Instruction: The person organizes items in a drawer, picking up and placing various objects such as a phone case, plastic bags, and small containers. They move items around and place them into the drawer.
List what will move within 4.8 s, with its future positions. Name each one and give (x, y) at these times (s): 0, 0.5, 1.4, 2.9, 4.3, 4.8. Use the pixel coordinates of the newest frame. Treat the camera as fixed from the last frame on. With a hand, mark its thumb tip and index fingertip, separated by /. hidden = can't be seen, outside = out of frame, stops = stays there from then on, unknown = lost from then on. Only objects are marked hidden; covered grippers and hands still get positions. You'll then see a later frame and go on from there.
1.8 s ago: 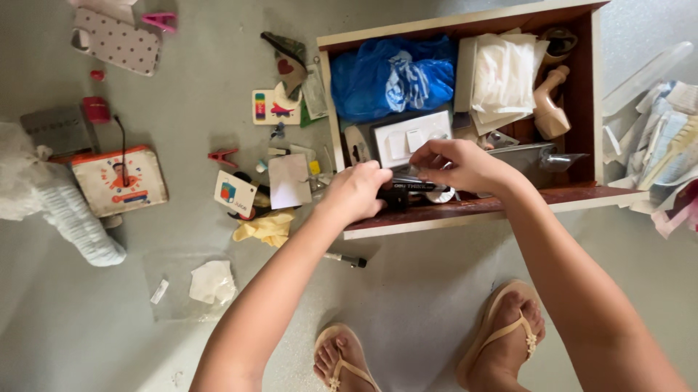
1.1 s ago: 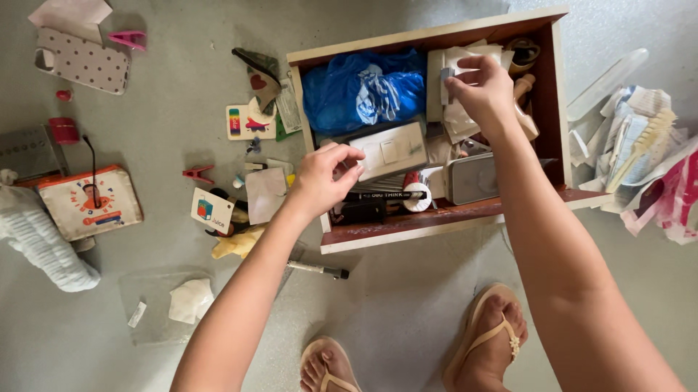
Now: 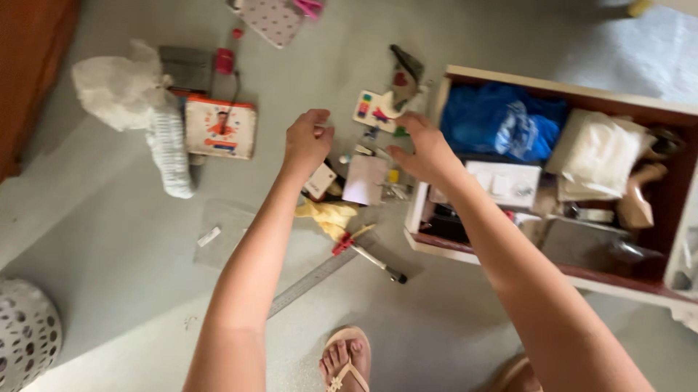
orange and white zip pouch: (220, 128) (220, 128) (220, 128) (374, 181) (387, 214) (378, 198)
white tape roll: (395, 103) (386, 106) (352, 165) hidden hidden hidden
left hand: (330, 128)/(327, 114) (367, 135)/(366, 102) (232, 144)/(214, 128) (369, 203)/(359, 157) (378, 213)/(379, 187) (352, 193)/(347, 190)
right hand: (389, 149)/(396, 121) (381, 137)/(385, 103) (359, 203)/(362, 173) (394, 197)/(403, 186) (393, 204)/(415, 192) (410, 213)/(404, 206)

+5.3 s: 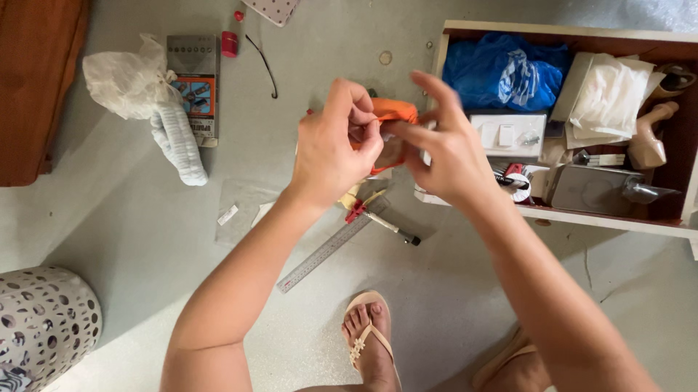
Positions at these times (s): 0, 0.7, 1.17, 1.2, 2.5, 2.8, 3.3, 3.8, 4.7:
orange and white zip pouch: (390, 133) (383, 168) (388, 149) (387, 149) (401, 165) (390, 177) (387, 173) (356, 158) (409, 165)
left hand: (376, 120)/(362, 106) (371, 142)/(361, 129) (377, 147)/(365, 141) (376, 147)/(364, 141) (408, 151)/(398, 143) (364, 130)/(379, 127) (360, 142)/(376, 132) (329, 134)/(343, 121) (400, 166)/(403, 139)
right hand: (412, 150)/(393, 130) (398, 163)/(390, 154) (415, 173)/(404, 156) (415, 172)/(406, 153) (408, 157)/(402, 137) (406, 158)/(400, 144) (402, 153)/(400, 141) (460, 138)/(449, 139) (433, 170)/(441, 163)

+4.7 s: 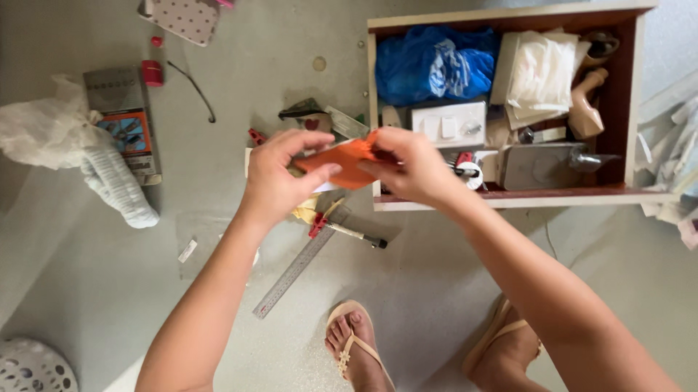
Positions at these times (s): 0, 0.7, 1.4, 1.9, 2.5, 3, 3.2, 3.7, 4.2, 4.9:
orange and white zip pouch: (340, 163) (405, 159) (528, 87) (574, 114) stops
dull metal coin: (318, 63) (318, 63) hidden hidden (392, 35) hidden hidden hidden hidden hidden
camouflage purse with red heart: (306, 117) (306, 117) (306, 117) (306, 117) (306, 117) (306, 117) (306, 117) (306, 117) (306, 117) (311, 131)
left hand: (331, 166)/(327, 138) (373, 180)/(378, 174) (312, 65)/(306, 52) (311, 62)/(306, 55) (390, 34)/(385, 15) unknown
right hand: (365, 164)/(373, 155) (423, 118)/(406, 100) (526, 99)/(549, 67) (409, 147)/(401, 146) (428, 36)/(420, 31) unknown

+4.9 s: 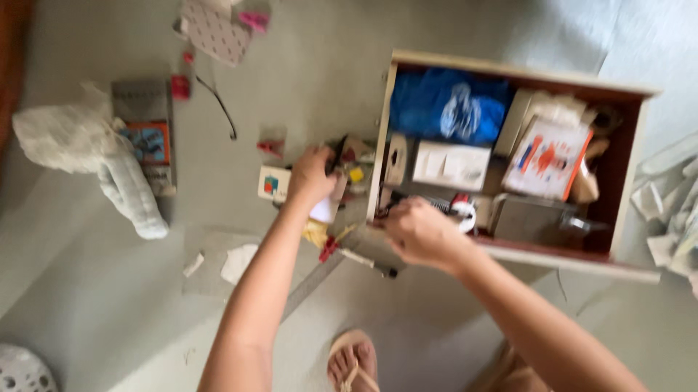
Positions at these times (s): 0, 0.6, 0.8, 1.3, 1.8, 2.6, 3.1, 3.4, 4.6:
camouflage purse with red heart: (340, 155) (317, 154) (354, 143) (437, 135) (528, 141) (495, 170) (413, 149) (401, 156) (424, 152)
pale pink paper square: (327, 203) (327, 203) (327, 203) (327, 203) (327, 203) (327, 203) (326, 182) (313, 160) (237, 176)
white tape roll: hidden hidden hidden hidden hidden hidden hidden (334, 184) (305, 164)
small clear flat packet: hidden hidden hidden (341, 141) (413, 181) hidden hidden hidden hidden
left hand: (337, 171)/(331, 156) (315, 164)/(312, 153) (328, 173)/(319, 132) (327, 146)/(328, 140) (400, 176)/(404, 178) (410, 206)/(415, 195) (324, 196)/(301, 168) (314, 172)/(308, 165) (306, 165)/(300, 154)
right hand: (389, 240)/(371, 226) (349, 202)/(366, 140) (365, 152)/(364, 137) (439, 147)/(435, 135) (551, 140)/(551, 135) (540, 159)/(514, 159) (428, 155)/(419, 140) (395, 199)/(400, 168) (332, 253)/(336, 247)

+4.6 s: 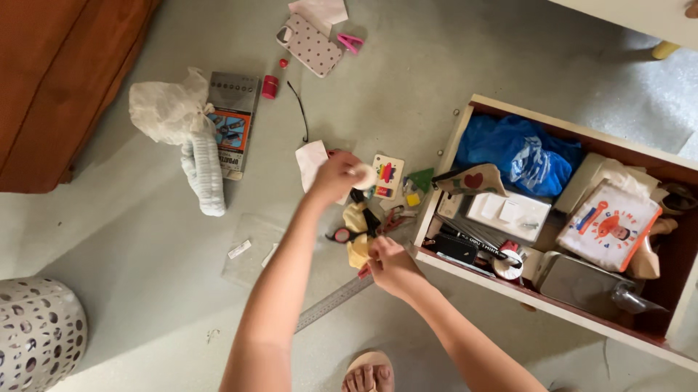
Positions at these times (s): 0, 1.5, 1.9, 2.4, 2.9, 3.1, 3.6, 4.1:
yellow rubber glove: (358, 242) (377, 204) (379, 187) (414, 184) (424, 181) (439, 170) outside outside
pale pink paper square: (313, 164) (313, 164) (313, 164) (319, 167) (330, 179) (336, 175) (540, 247) outside
white tape roll: (363, 175) (350, 202) (341, 214) (336, 197) (332, 185) (331, 181) hidden hidden
left hand: (364, 176)/(360, 166) (374, 203)/(379, 186) (359, 201)/(363, 158) (310, 176)/(311, 159) (328, 179)/(321, 168) (331, 167)/(326, 163) (532, 237)/(525, 231) outside
right hand: (372, 261)/(376, 256) (396, 184)/(426, 167) (388, 199)/(395, 172) (441, 154)/(410, 151) (455, 159)/(425, 152) (472, 157)/(440, 148) outside outside/(693, 274)

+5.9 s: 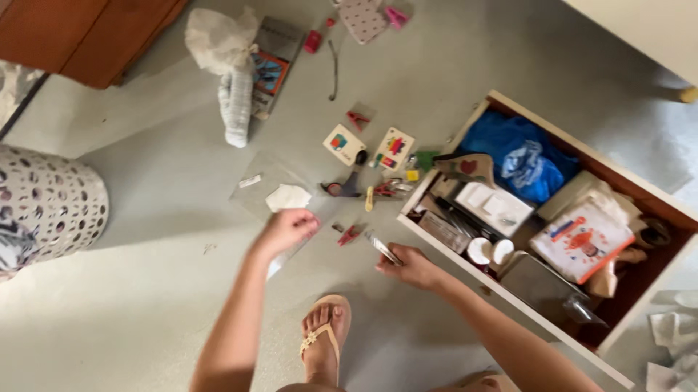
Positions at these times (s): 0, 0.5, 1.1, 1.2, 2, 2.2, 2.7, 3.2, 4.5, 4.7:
metal ruler: (284, 259) (467, 244) (454, 238) (450, 238) hidden hidden hidden hidden hidden hidden
white marker with black cap: (385, 250) (586, 210) (584, 307) (586, 307) (577, 276) (536, 275) (533, 273) (529, 295) stops
red clothespin: (349, 234) (349, 234) (349, 234) (349, 234) (349, 234) (349, 234) (349, 234) (349, 234) (506, 220) (554, 252)
bundled black cable: (357, 171) (357, 171) (357, 171) (357, 171) (357, 171) (357, 171) (357, 171) (357, 171) (442, 166) (499, 249)
left hand: (315, 225)/(317, 226) (495, 229)/(497, 224) (465, 238)/(469, 236) (462, 238)/(465, 238) (470, 210)/(471, 198) (458, 187)/(459, 175) (351, 177)/(343, 169) (335, 180)/(328, 173) (420, 176)/(424, 162) (471, 248)/(480, 243)
right hand: (379, 269)/(384, 263) (557, 203)/(554, 203) (583, 328)/(582, 324) (588, 324)/(587, 319) (593, 295)/(576, 280) (546, 286)/(534, 268) (542, 273)/(523, 263) (499, 246)/(499, 224) (530, 208)/(509, 199) (582, 252)/(560, 237)

